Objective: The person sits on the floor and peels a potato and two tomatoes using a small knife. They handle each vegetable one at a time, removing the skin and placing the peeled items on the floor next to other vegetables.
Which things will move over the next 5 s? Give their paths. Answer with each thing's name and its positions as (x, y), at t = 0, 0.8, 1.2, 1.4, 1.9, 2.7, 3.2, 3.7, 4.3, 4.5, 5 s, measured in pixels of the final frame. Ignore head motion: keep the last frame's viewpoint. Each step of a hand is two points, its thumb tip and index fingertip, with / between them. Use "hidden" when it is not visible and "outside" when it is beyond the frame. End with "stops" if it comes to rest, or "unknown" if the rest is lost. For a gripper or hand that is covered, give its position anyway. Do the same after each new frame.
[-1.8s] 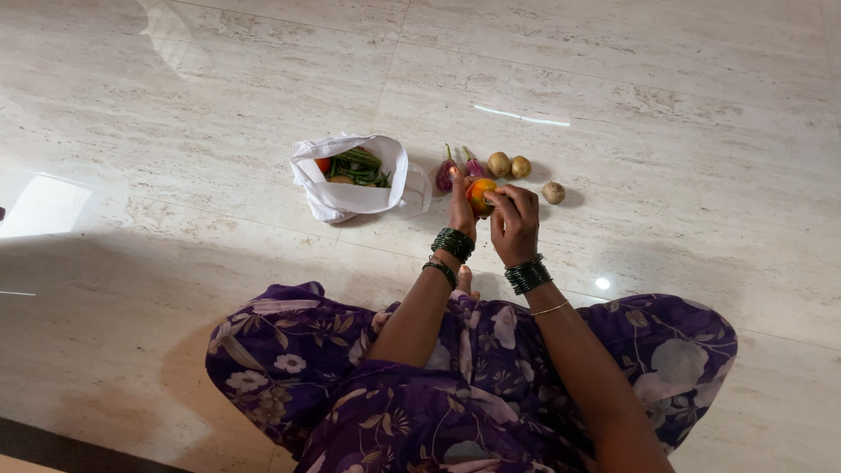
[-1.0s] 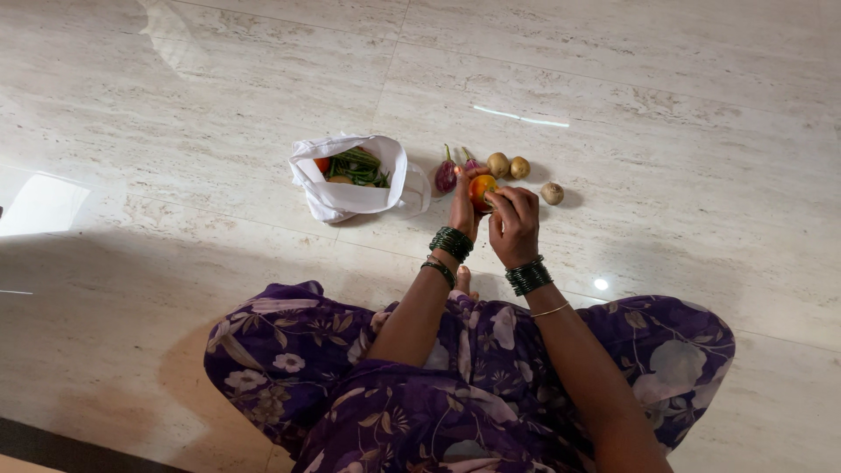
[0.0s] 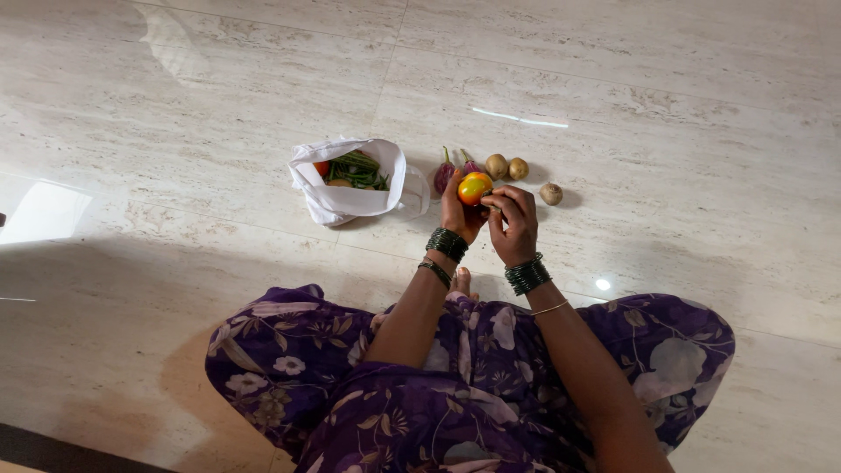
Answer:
small green checked cloth: hidden hidden hidden hidden hidden hidden hidden hidden hidden (503, 193) (485, 198)
right hand: (494, 210)/(486, 200) (497, 206)/(485, 192) (495, 210)/(483, 194) (495, 208)/(483, 192) (492, 209)/(479, 193) (498, 203)/(490, 191) (502, 202)/(494, 193) (498, 204)/(490, 192) (501, 206)/(492, 191) (507, 198)/(502, 184) (493, 215)/(481, 204)

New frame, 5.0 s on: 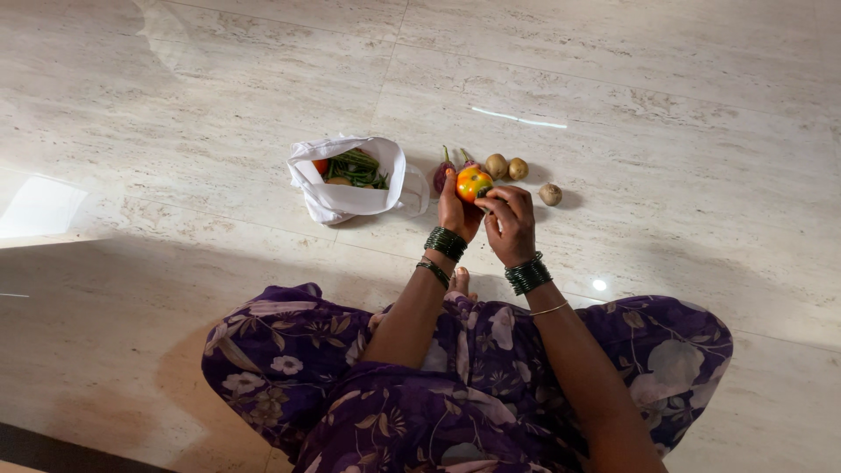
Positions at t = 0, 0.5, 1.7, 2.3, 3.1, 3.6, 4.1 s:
red-orange tomato with a yellow top: (474, 184) (490, 202) (492, 192) (488, 189) (486, 200) (480, 201) (474, 187)
small green checked cloth: (485, 194) (494, 201) (511, 188) (485, 194) (489, 192) (478, 205) (474, 200)
left hand: (448, 170)/(477, 165) (468, 174)/(492, 183) (478, 183)/(485, 172) (465, 177)/(493, 184) (470, 178)/(494, 191) (458, 181)/(485, 184) (452, 178)/(482, 178)
right hand: (492, 212)/(480, 201) (500, 205)/(490, 193) (515, 191)/(509, 174) (490, 204)/(483, 187) (497, 199)/(487, 180) (489, 206)/(474, 187) (486, 210)/(473, 188)

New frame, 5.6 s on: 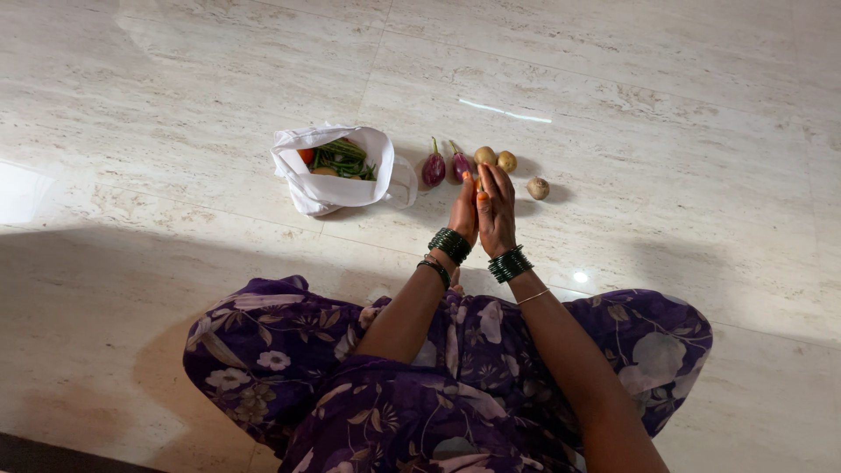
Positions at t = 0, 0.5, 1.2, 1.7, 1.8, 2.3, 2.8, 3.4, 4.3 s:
left hand: (464, 176)/(489, 175) (465, 174)/(490, 174) (468, 174)/(494, 178) (466, 177)/(490, 184) (463, 175)/(491, 179) (473, 173)/(496, 174) (472, 174)/(501, 175) (462, 173)/(490, 175) (483, 178)/(493, 174)
right hand: (482, 196)/(482, 165) (481, 194)/(483, 164) (504, 184)/(504, 161) (499, 184)/(492, 167) (498, 187)/(498, 165) (504, 181)/(498, 164) (493, 183)/(486, 168) (482, 189)/(478, 171) (501, 174)/(492, 165)

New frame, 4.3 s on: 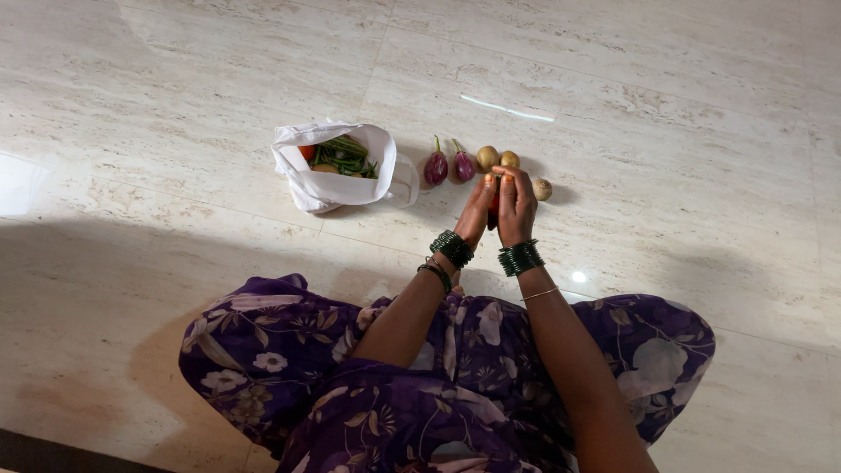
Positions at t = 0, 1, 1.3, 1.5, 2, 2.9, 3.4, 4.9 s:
red-orange tomato with a yellow top: (495, 198) (480, 184) (480, 179) (493, 195) (474, 192) stops
small green checked cloth: hidden (497, 185) (477, 193) (507, 183) (486, 185) (482, 190) (491, 188) (475, 196)
left hand: (488, 180)/(498, 176) (457, 171)/(470, 173) (462, 169)/(477, 173) (478, 177)/(491, 184) (453, 174)/(459, 181) (462, 171)/(478, 177) stops
right hand: (507, 177)/(497, 168) (505, 184)/(499, 177) (489, 198)/(480, 183) (518, 183)/(507, 168) (488, 193)/(486, 175) (486, 198)/(482, 179) (497, 196)/(491, 176) (480, 213)/(468, 196)

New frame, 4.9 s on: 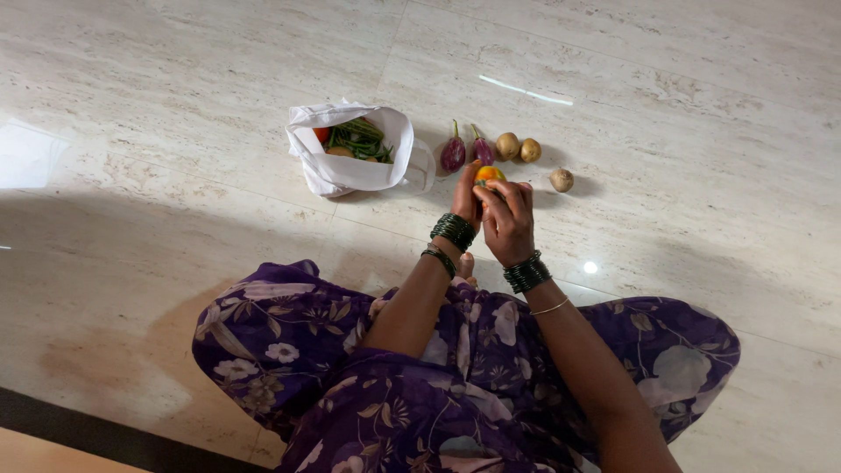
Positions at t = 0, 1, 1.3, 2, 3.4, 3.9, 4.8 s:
red-orange tomato with a yellow top: (490, 181) (513, 128) (508, 99) (506, 114) stops
tomato with a yellow-green top: (322, 134) (322, 134) hidden hidden (443, 131) (515, 198) (507, 207)
small green checked cloth: (488, 188) (513, 154) (520, 124) (577, 108) (633, 169) (579, 170) (530, 199)
left hand: (472, 159)/(490, 168) (483, 175)/(482, 177) (479, 166)/(483, 171) (455, 138)/(450, 135) (460, 143)/(443, 120) (493, 183)/(520, 188) (493, 189)/(510, 196)
right hand: (492, 206)/(480, 187) (516, 124)/(519, 120) (511, 96)/(512, 97) (577, 98)/(575, 92) (645, 160)/(638, 175) (583, 174)/(588, 146) (528, 200)/(533, 198)

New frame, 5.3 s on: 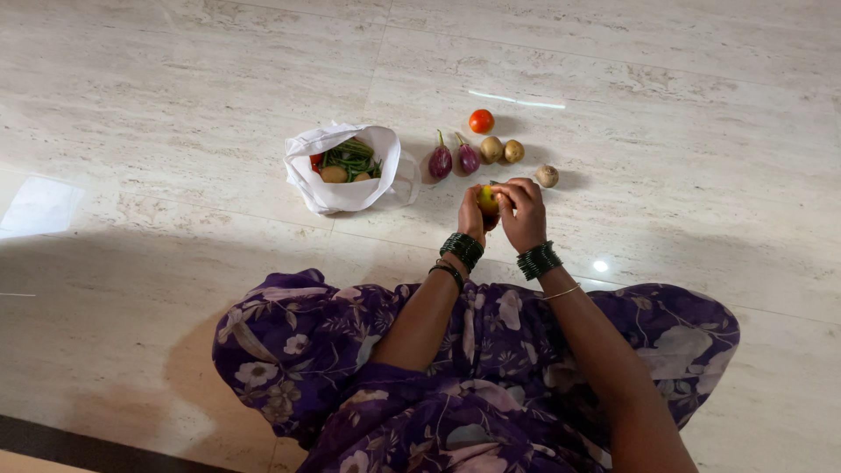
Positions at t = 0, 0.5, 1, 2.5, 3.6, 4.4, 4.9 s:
tomato with a yellow-green top: (488, 200) (484, 196) (481, 192) (483, 182) (495, 178) stops
small green checked cloth: (499, 197) (501, 194) (497, 188) (503, 185) (512, 177) (520, 179) (518, 176)
left hand: (476, 184)/(490, 194) (471, 179)/(486, 191) (466, 176)/(483, 183) (465, 176)/(480, 169) (486, 178)/(489, 161) (495, 178)/(491, 166) (493, 180)/(494, 168)
right hand: (500, 195)/(496, 188) (493, 202)/(493, 179) (498, 198)/(491, 186) (501, 193)/(489, 176) (511, 183)/(508, 166) (519, 180)/(517, 167) (520, 180)/(515, 165)

